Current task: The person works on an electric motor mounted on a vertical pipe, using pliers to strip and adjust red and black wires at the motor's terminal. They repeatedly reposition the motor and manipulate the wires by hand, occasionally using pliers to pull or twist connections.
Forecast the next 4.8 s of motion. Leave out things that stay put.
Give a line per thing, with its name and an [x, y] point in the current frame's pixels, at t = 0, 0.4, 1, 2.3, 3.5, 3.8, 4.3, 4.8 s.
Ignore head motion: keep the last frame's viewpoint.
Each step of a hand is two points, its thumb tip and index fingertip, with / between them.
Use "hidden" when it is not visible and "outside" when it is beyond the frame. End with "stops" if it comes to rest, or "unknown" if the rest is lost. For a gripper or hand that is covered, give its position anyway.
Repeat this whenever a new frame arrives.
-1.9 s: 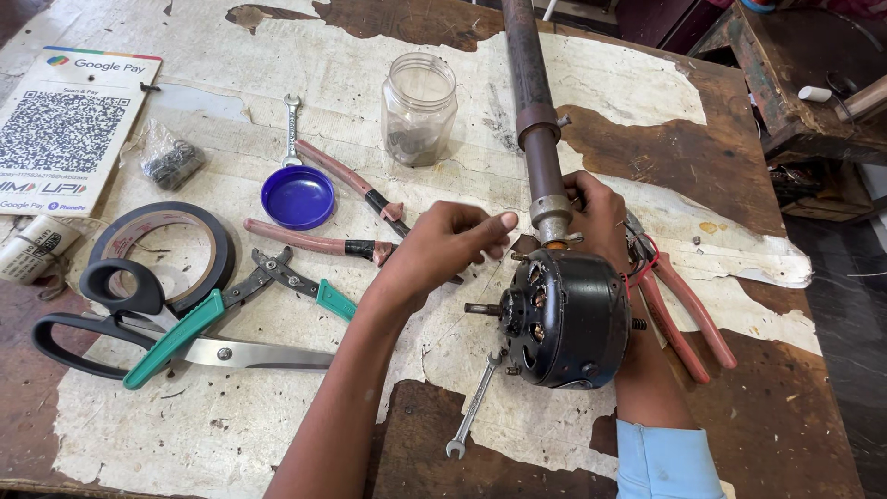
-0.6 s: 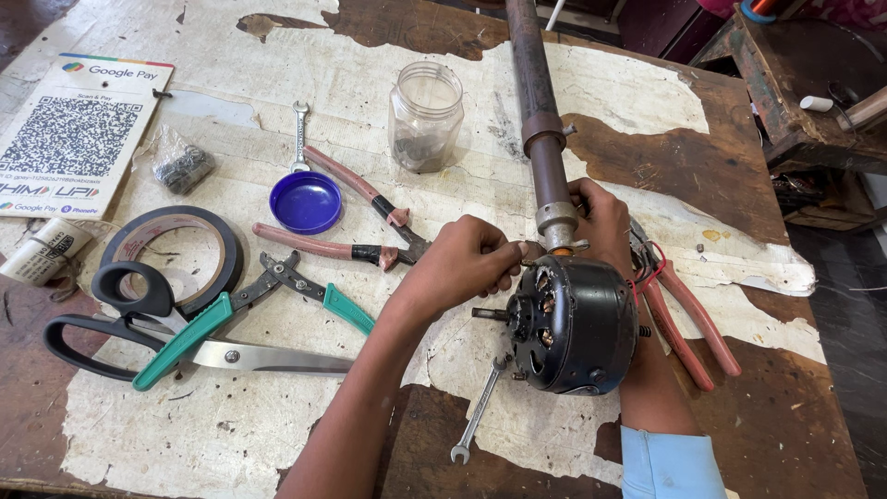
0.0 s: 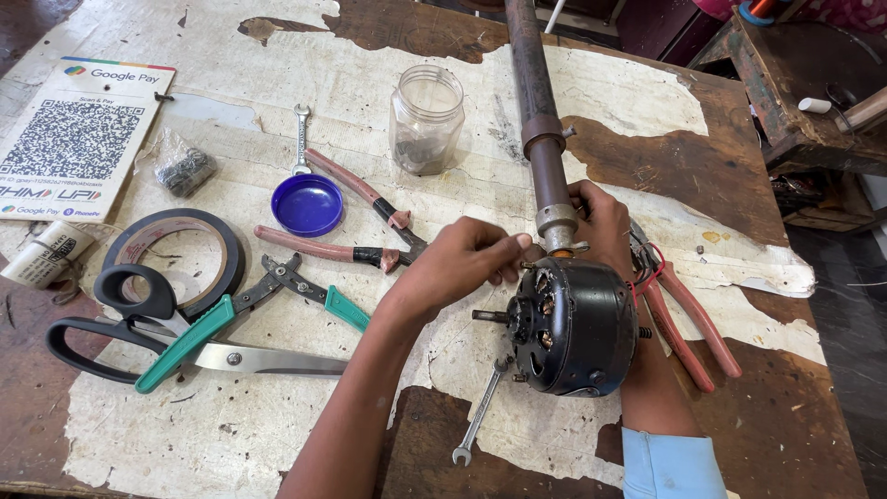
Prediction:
black electric motor on a pipe: [572, 326] [574, 329] [573, 330] [581, 329] [621, 326] [623, 329] [624, 332] [619, 325]
red-handled pliers: [667, 291] [667, 291] [667, 291] [658, 277] [690, 193] [668, 223] [684, 254] [699, 262]
left hand: [533, 242]/[525, 267] [537, 265]/[535, 255] [539, 265]/[526, 273] [555, 324]/[543, 262] [589, 249]/[592, 270] [586, 253]/[586, 275] [580, 253]/[576, 244] [571, 256]/[583, 266]
right hand: [532, 243]/[560, 207] [544, 228]/[560, 200] [545, 222]/[559, 202] [634, 287]/[671, 261] [684, 218]/[697, 167] [691, 241]/[671, 194] [706, 287]/[698, 235] [748, 290]/[707, 227]

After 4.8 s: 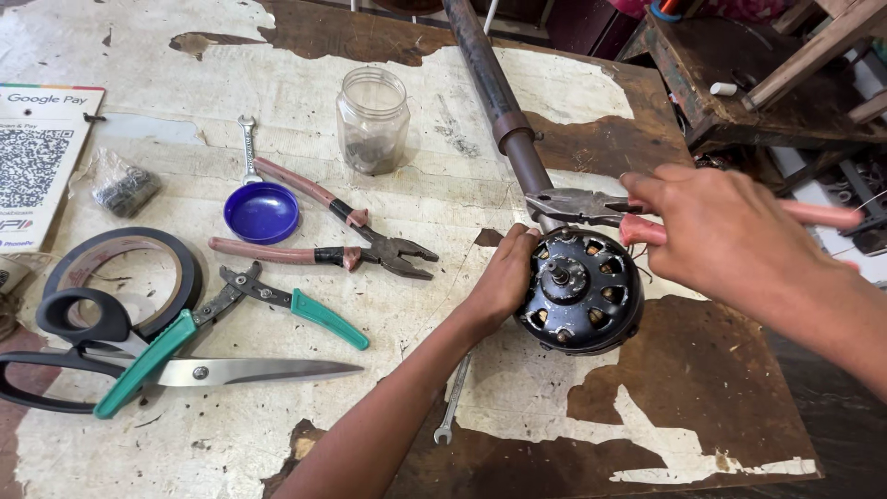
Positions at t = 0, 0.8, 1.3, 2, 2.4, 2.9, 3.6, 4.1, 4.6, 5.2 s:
black electric motor on a pipe: [578, 291] [550, 301] [529, 303] [516, 303] [507, 310] [483, 310] [485, 302] [467, 304] [476, 301] [476, 301]
red-handled pliers: [635, 218] [616, 198] [590, 218] [590, 227] [597, 252] stops
left hand: [527, 233]/[540, 243] [527, 219]/[534, 226] [525, 216]/[517, 213] [557, 227]/[465, 164] [557, 244]/[482, 173] [517, 231]/[470, 178] [514, 231]/[471, 171] [485, 232]/[460, 185] [388, 286]/[381, 275] [456, 371]/[450, 359]
right hand: [680, 239]/[641, 190] [599, 214]/[628, 180] [583, 213]/[606, 208] [602, 204]/[613, 214] [588, 199]/[589, 194] [542, 234]/[523, 240] [539, 228]/[525, 229] [551, 220]/[535, 234] [630, 200]/[629, 189] [644, 216]/[647, 211]

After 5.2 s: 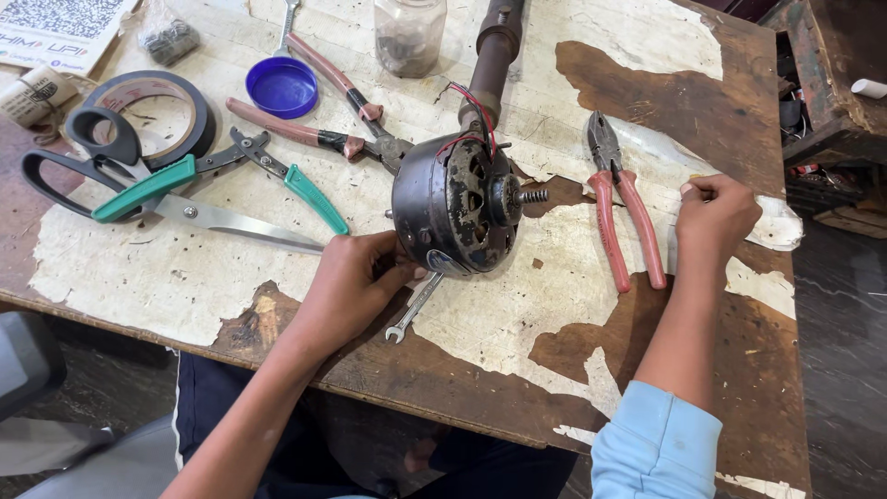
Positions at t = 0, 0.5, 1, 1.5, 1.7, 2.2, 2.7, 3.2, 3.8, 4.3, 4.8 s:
left hand: [419, 269]/[418, 259] [423, 95]/[433, 104] [472, 101]/[497, 129] [475, 106]/[496, 129] [471, 97]/[493, 123] [471, 91]/[496, 123] [471, 92]/[488, 123] [469, 90]/[489, 126] [473, 95]/[492, 125] [476, 101]/[493, 128] [478, 101]/[496, 129]
right hand: [692, 187]/[698, 183] [539, 161]/[541, 147] [518, 158]/[514, 138] [543, 151]/[539, 141] [557, 194]/[561, 180] [496, 277]/[500, 268] [501, 272]/[504, 266] [490, 267]/[505, 260] [488, 284]/[494, 263] [487, 278]/[498, 252] [495, 273]/[518, 269]

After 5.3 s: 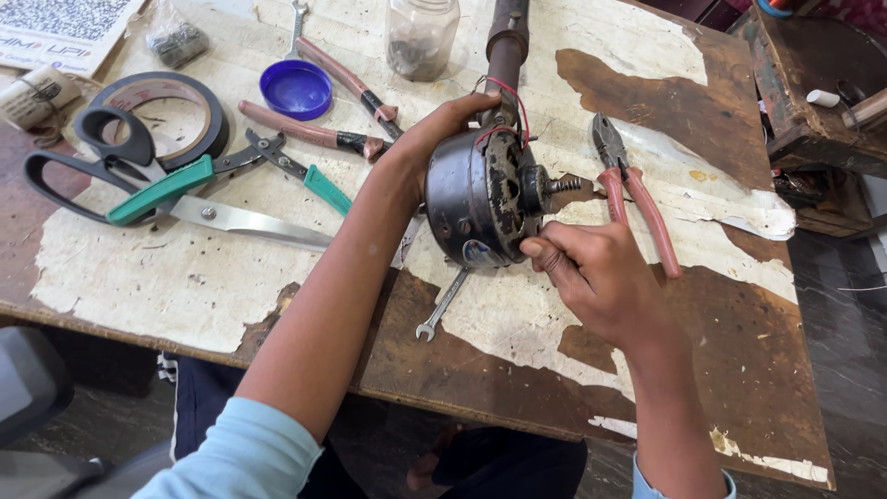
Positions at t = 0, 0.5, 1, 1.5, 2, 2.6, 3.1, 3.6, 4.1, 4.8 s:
black electric motor on a pipe: [482, 197] [483, 189] [482, 191] [487, 192] [487, 191] [481, 191] [484, 198] [461, 189] [466, 197] [465, 198]
left hand: [498, 97]/[508, 125] [477, 90]/[505, 112] [471, 92]/[510, 106] [483, 88]/[517, 116] [478, 88]/[512, 113] [473, 79]/[507, 106] [472, 80]/[516, 110] [419, 63]/[497, 89] [458, 63]/[514, 100] [466, 58]/[523, 92]
right hand: [523, 251]/[537, 260] [541, 252]/[553, 260] [522, 269]/[542, 256] [533, 238]/[543, 248] [560, 243]/[539, 234] [533, 253]/[540, 243] [485, 283]/[511, 269] [486, 267]/[497, 265] [548, 177]/[546, 169] [524, 153]/[519, 138]

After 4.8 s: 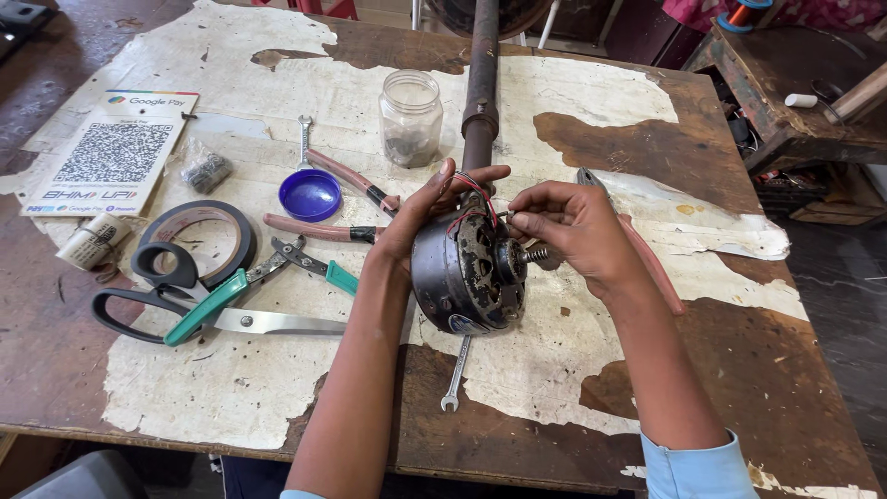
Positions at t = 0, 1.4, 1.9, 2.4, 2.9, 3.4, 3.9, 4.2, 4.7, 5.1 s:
right hand: [515, 221]/[509, 208] [508, 214]/[505, 211] [507, 216]/[502, 209] [514, 195]/[507, 216] [536, 224]/[514, 232] [533, 226]/[516, 236] [545, 224]/[518, 222] [536, 227]/[517, 225] [552, 223]/[525, 232] [555, 222]/[526, 222]

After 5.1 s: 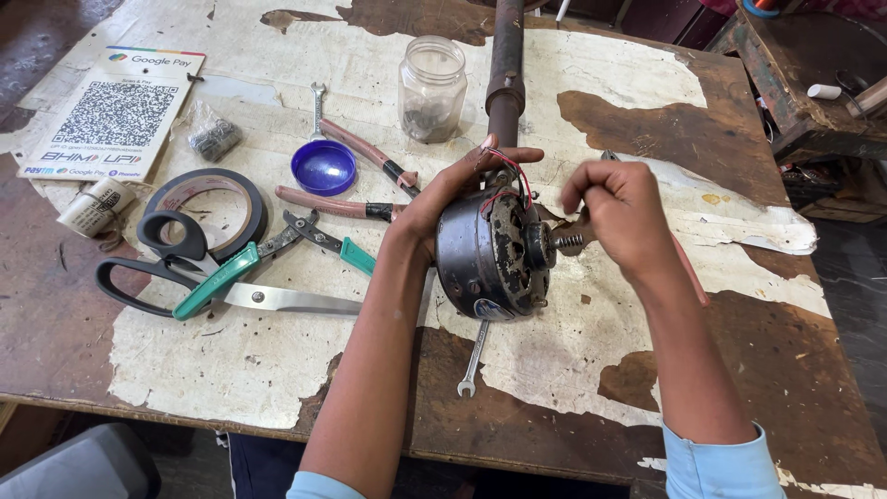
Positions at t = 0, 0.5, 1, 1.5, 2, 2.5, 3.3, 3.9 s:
left hand: [493, 139]/[538, 151] [495, 132]/[541, 150] [493, 139]/[536, 150] [493, 137]/[536, 150] [498, 143]/[539, 152] [498, 137]/[543, 149] [505, 140]/[544, 157] [491, 119]/[527, 184]
right hand: [585, 205]/[555, 204] [578, 215]/[553, 211] [575, 217]/[550, 210] [569, 208]/[547, 202] [538, 194]/[537, 197] [545, 198]/[535, 192] [535, 180]/[548, 216] [542, 187]/[546, 203]

